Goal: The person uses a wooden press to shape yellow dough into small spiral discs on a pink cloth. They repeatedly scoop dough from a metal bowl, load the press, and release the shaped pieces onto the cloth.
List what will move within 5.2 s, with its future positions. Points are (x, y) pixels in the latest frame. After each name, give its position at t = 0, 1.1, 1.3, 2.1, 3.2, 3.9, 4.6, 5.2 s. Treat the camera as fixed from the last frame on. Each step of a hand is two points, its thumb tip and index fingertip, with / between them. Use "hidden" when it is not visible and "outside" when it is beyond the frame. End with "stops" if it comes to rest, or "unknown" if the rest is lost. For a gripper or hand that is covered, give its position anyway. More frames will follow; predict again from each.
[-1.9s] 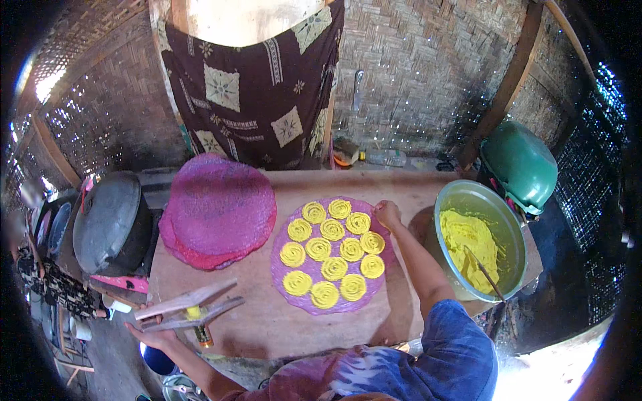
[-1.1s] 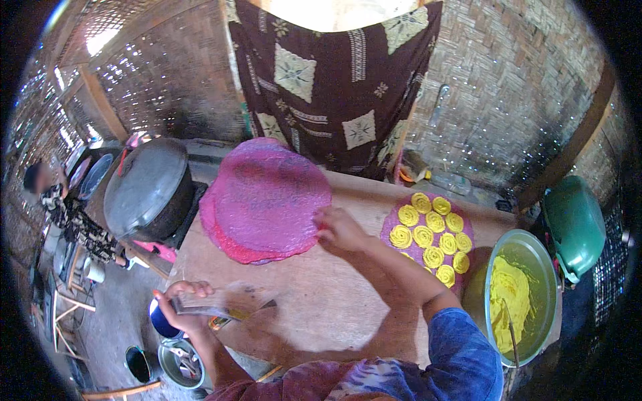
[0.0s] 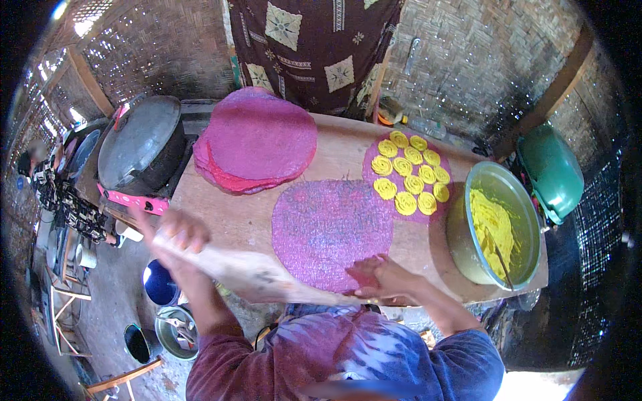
wooden press half with metal barrel: (256, 284) (306, 243) (310, 240) (334, 227) (333, 249) (341, 250) (361, 243) (368, 244)
wooden press half with white plunger: (261, 276) (308, 223) (312, 220) (342, 215) (346, 237) (348, 237) (370, 234) (378, 234)
left hand: (131, 211)/(164, 236) (230, 187)/(245, 192) (231, 186)/(247, 190) (296, 211)/(311, 221) (246, 176)/(286, 174) (271, 191)/(291, 199) (301, 181)/(315, 194) (340, 221)/(352, 235)
right hand: (360, 289)/(352, 268) (342, 235)/(344, 258) (342, 231)/(351, 255) (374, 234)/(370, 252) (384, 247)/(371, 267) (380, 246)/(385, 273) (392, 246)/(400, 270) (402, 249)/(398, 272)

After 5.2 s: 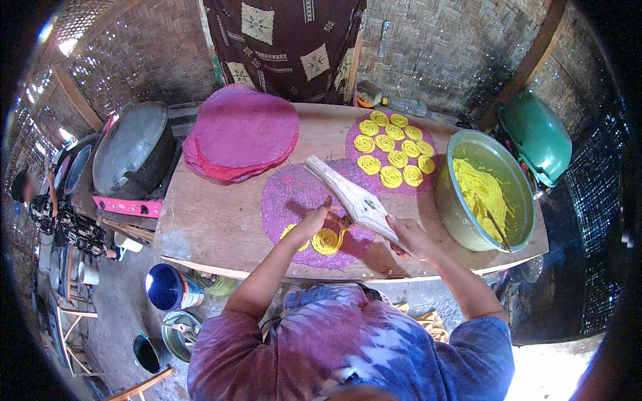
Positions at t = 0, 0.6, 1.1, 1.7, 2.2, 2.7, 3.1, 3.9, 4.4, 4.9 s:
wooden press half with metal barrel: (355, 215) (366, 204) (347, 201) (388, 221) (332, 155) (308, 78) (327, 140) (388, 126) (389, 136) (314, 116)
wooden press half with white plunger: (363, 205) (375, 197) (358, 189) (402, 191) (502, 177) (358, 122) (345, 168) (344, 105) (311, 125) (268, 159)
dough spatula: (496, 225) (496, 225) (496, 225) (496, 225) (493, 214) (490, 204) (500, 204) (502, 164) (437, 126) (405, 108)
left hand: (327, 199)/(341, 213) (319, 227)/(318, 225) (349, 223)/(350, 196) (387, 233)/(393, 218) (347, 179)/(350, 166) (314, 97)/(316, 84) (347, 158)/(342, 143) (388, 128)/(386, 117) (392, 142)/(387, 128) (319, 124)/(318, 112)
right hand: (389, 216)/(389, 240) (399, 211)/(398, 234) (395, 206)/(391, 228) (407, 203)/(382, 164) (511, 133)/(521, 118) (481, 213)/(486, 215) (502, 215)/(502, 216) (518, 190)/(510, 184) (443, 147)/(438, 128) (435, 148)/(428, 122)

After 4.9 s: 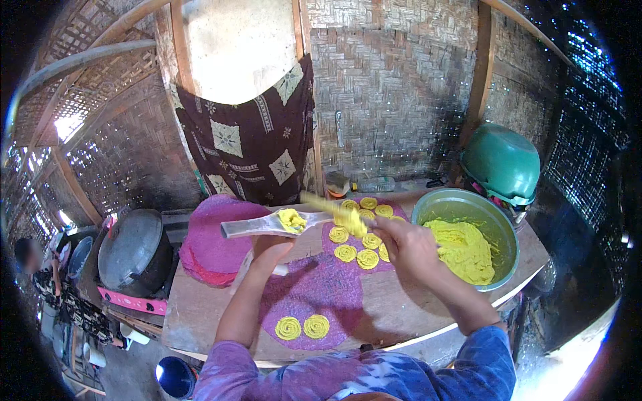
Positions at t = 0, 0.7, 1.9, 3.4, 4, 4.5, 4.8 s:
wooden press half with metal barrel: (289, 222) (316, 220) (290, 255) (353, 290) (352, 282) (350, 280) (339, 288)
wooden press half with white plunger: (256, 263) (259, 253) (389, 262) (363, 276) (363, 270) (361, 268) (349, 276)
dough spatula: (343, 214) (338, 225) (468, 267) stops
left hand: (293, 228)/(293, 217) (317, 219)/(311, 220) (306, 260)/(304, 251) (311, 246)/(325, 245) (303, 238)/(318, 238) (302, 232)/(319, 232) (297, 239)/(305, 241)
right hand: (386, 233)/(374, 214) (360, 256)/(356, 240) (388, 248)/(369, 242) (378, 279)/(374, 301) (380, 275)/(379, 297) (377, 281)/(380, 301) (371, 278)/(356, 296)

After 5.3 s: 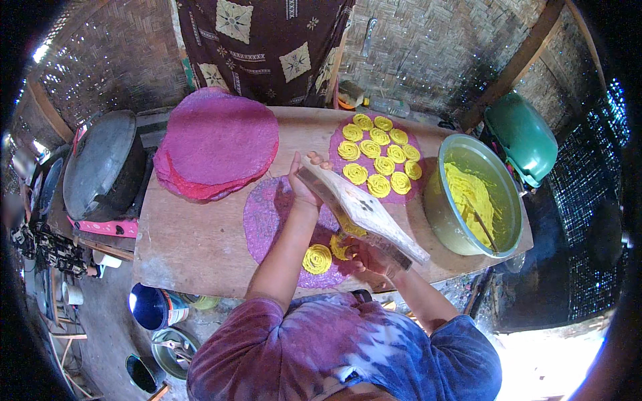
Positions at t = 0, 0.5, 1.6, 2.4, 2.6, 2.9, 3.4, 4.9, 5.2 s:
wooden press half with metal barrel: (350, 220) (336, 219) (264, 210) (281, 199) (270, 196) (250, 189) (271, 202) (310, 212) (306, 210)
wooden press half with white plunger: (362, 207) (351, 208) (266, 194) (281, 184) (268, 182) (250, 176) (274, 187) (311, 201) (308, 199)
left hand: (295, 152)/(307, 157) (260, 138)/(279, 146) (187, 177)/(201, 170) (198, 167)/(204, 169) (193, 174)/(197, 175) (165, 167)/(170, 172) (183, 160)/(201, 164) (244, 168)/(247, 179) (239, 169)/(239, 181)
right hand: (359, 233)/(343, 240) (343, 239)/(340, 240) (287, 193)/(305, 223) (301, 178)/(289, 203) (285, 194)/(280, 207) (257, 200)/(253, 211) (302, 182)/(297, 214) (352, 187)/(336, 221) (337, 199)/(319, 223)

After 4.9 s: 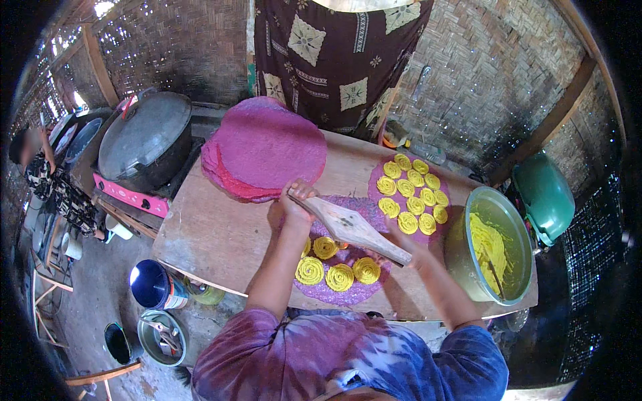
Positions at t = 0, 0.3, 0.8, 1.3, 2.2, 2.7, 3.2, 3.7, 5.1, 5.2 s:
wooden press half with metal barrel: (344, 233) (340, 231) (338, 226) (353, 224) (380, 228) (340, 118) (330, 143) (348, 158) (389, 171) (390, 167)
wooden press half with white plunger: (347, 223) (344, 221) (341, 218) (360, 214) (421, 250) (427, 173) (355, 187) (351, 190) (318, 181) (318, 179)
dough spatula: (495, 275) (495, 275) (495, 275) (495, 275) (495, 275) (495, 275) (505, 267) (490, 254) (429, 144) (429, 142)
left hand: (291, 180)/(292, 190) (287, 180)/(285, 191) (267, 162)/(271, 176) (342, 232)/(345, 203) (374, 263)/(386, 248) (357, 140)/(360, 136) (354, 157)/(349, 149) (361, 176)/(360, 165) (392, 176)/(393, 165) (393, 173)/(393, 161)
right hand: (386, 217)/(365, 246) (370, 226)/(349, 244) (339, 224)/(326, 230) (395, 237)/(388, 246) (401, 246)/(403, 228) (488, 205)/(480, 198) (507, 271)/(507, 278) (491, 264)/(493, 268) (436, 207)/(441, 177) (428, 212)/(434, 182)

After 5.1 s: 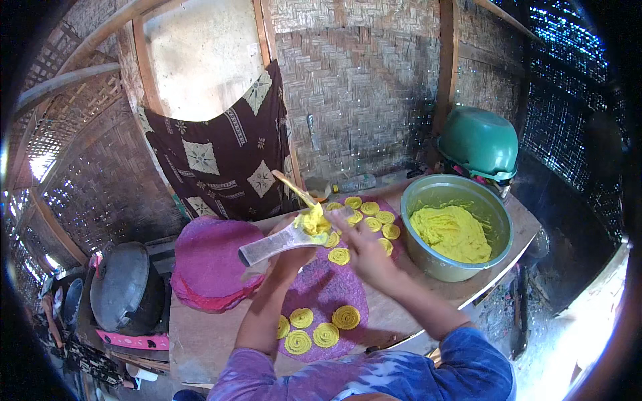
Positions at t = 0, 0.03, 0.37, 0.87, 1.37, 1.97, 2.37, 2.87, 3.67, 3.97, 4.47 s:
wooden press half with metal barrel: (309, 229) (307, 226) (296, 215) (302, 214) (234, 217) (298, 275) (314, 307) (290, 288) (291, 281) (307, 275) (312, 273)
wooden press half with white plunger: (257, 269) (256, 268) (247, 259) (249, 250) (279, 254) (378, 250) (322, 285) (313, 242) (295, 262) (314, 256) (315, 255)
dough spatula: (306, 198) (306, 197) (326, 216) (319, 222) (454, 233) (463, 242) stops
left hand: (314, 232)/(309, 222) (312, 229)/(307, 220) (296, 216)/(288, 213) (307, 215)/(296, 213) (262, 221)/(258, 215) (312, 278)/(306, 261) (333, 327)/(332, 296) (208, 241)/(246, 198) (236, 254)/(245, 247) (248, 245)/(258, 240) (249, 251)/(255, 245)
right hand: (352, 239)/(339, 214) (348, 247)/(336, 222) (351, 252)/(341, 232) (349, 259)/(342, 237) (444, 230)/(448, 229) (368, 263)/(364, 237) (335, 324)/(322, 263) (375, 255)/(337, 301) (308, 266)/(319, 281) (335, 249)/(325, 279) (323, 280)/(315, 295)

